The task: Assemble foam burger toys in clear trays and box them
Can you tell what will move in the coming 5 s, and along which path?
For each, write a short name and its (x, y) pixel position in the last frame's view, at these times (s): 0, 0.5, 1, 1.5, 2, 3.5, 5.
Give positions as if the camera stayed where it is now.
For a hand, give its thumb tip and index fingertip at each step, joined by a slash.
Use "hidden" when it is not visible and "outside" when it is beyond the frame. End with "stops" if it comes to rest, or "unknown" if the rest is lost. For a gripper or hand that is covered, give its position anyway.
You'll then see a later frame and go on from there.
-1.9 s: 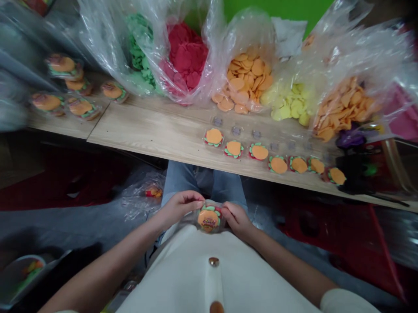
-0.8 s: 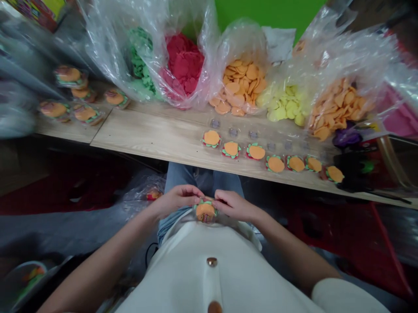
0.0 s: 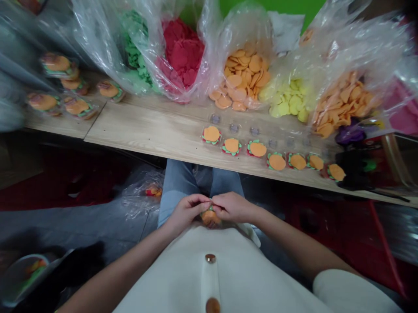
foam burger in clear clamshell tray: (210, 217) (222, 187) (226, 200) (248, 163) (248, 155) (219, 145) (16, 90)
left hand: (210, 204)/(211, 203) (214, 183)/(212, 179) (231, 182)/(229, 184) (270, 166)/(264, 152) (283, 156)/(270, 143) (227, 144)/(224, 131) unknown
right hand: (215, 208)/(218, 212) (239, 182)/(238, 192) (249, 195)/(247, 205) (272, 177)/(261, 182) (393, 179)/(387, 181) (237, 160)/(247, 139) (203, 164)/(198, 165)

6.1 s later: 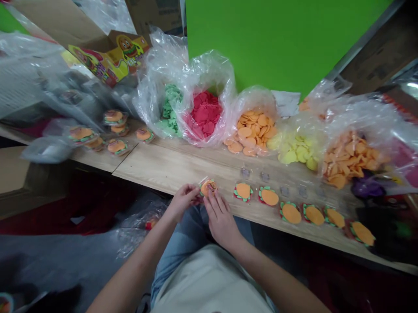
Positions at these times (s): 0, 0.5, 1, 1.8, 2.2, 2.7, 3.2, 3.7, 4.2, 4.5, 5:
foam burger in clear clamshell tray: (208, 188) (209, 262) (208, 277) (221, 228) (221, 260) (214, 256) (214, 277) (208, 267) (200, 293) (198, 300) (202, 302)
left hand: (199, 185)/(199, 190) (200, 244)/(203, 243) (201, 258)/(205, 262) (208, 223)/(211, 220) (213, 250)/(216, 245) (206, 245)/(207, 244) (220, 255)/(222, 254) (200, 252)/(202, 249) (205, 274)/(209, 275) (205, 278)/(206, 287) (204, 287)/(210, 286)
right hand: (213, 215)/(205, 198) (220, 249)/(223, 252) (222, 264)/(223, 269) (237, 231)/(233, 236) (236, 254)/(236, 259) (230, 250)/(228, 255) (223, 259)/(224, 264) (225, 264)/(225, 265) (217, 285)/(217, 285) (216, 292)/(218, 292) (210, 296)/(213, 293)

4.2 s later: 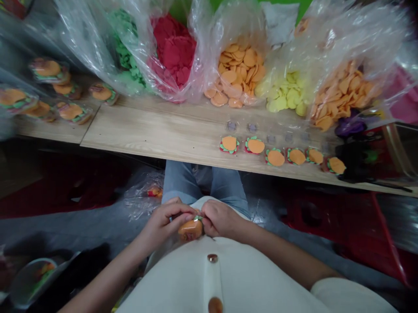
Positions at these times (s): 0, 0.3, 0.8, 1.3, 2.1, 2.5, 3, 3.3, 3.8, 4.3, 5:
foam burger in clear clamshell tray: (191, 229) (190, 233) (193, 234) (187, 219) (206, 205) (228, 189) (258, 180) (242, 145) (260, 145) (250, 138) (222, 135)
left hand: (191, 214)/(196, 215) (192, 217)/(195, 223) (190, 223)/(196, 222) (182, 201)/(186, 202) (196, 203)/(198, 197) (229, 180)/(230, 178) (278, 171)/(273, 165) (266, 140)/(262, 133) (277, 132)/(276, 128) (254, 127)/(255, 121) (218, 128)/(219, 121)
right hand: (204, 221)/(205, 221) (204, 226)/(206, 225) (199, 229)/(202, 227) (198, 208)/(200, 209) (216, 195)/(220, 201) (246, 184)/(247, 191) (295, 172)/(293, 178) (397, 173)/(390, 175) (369, 180)/(369, 183) (376, 177)/(364, 178) (236, 153)/(250, 129)

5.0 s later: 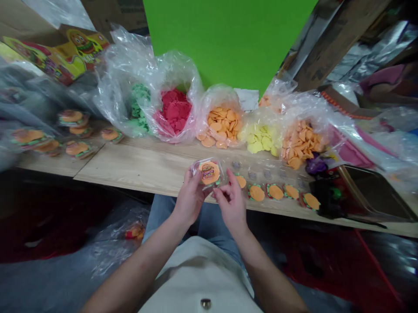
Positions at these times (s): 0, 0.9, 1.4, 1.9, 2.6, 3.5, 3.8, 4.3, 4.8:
foam burger in clear clamshell tray: (209, 173) (190, 175) (83, 168) (61, 141) stops
foam burger in clear clamshell tray: (216, 179) (216, 179) (216, 179) (216, 179) (206, 179) (189, 246) (187, 255) (187, 236) (190, 242)
left hand: (201, 171)/(204, 164) (170, 175)/(167, 167) (49, 162)/(60, 165) (87, 161)/(92, 162) (200, 182)/(197, 183) (180, 233)/(184, 234) (175, 243)/(186, 239) (175, 229)/(180, 226) (193, 246)/(193, 229)
right hand: (218, 190)/(229, 170) (185, 187)/(183, 191) unknown

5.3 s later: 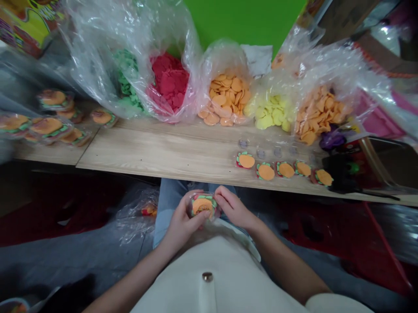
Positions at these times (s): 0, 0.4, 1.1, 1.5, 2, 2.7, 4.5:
foam burger in clear clamshell tray: (203, 206) (202, 192) (203, 230) (203, 240) (203, 243) (211, 238) (246, 163)
left hand: (209, 211)/(202, 193) (207, 192)/(199, 181) (196, 220)/(198, 221) (195, 232)/(201, 232) (208, 230)/(209, 234) (210, 226)/(214, 224) (241, 155)/(244, 153)
right hand: (215, 197)/(216, 203) (218, 197)/(214, 200) (218, 235)/(216, 233) (216, 241)/(216, 241) (212, 238)/(213, 239) (219, 229)/(219, 231) unknown

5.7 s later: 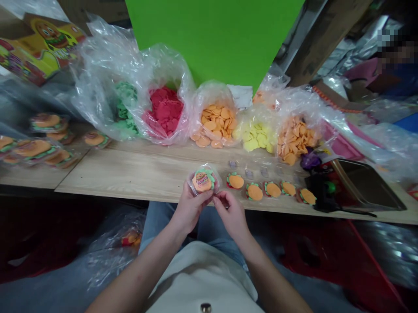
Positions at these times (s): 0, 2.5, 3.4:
foam burger in clear clamshell tray: (203, 181) (126, 152) (126, 152)
foam burger in clear clamshell tray: (236, 181) (208, 191) (185, 194)
left hand: (213, 191)/(202, 174) (202, 186)/(200, 188) (175, 195)/(174, 195)
right hand: (216, 200)/(215, 199) (219, 200)/(217, 202) (199, 169)/(197, 169)

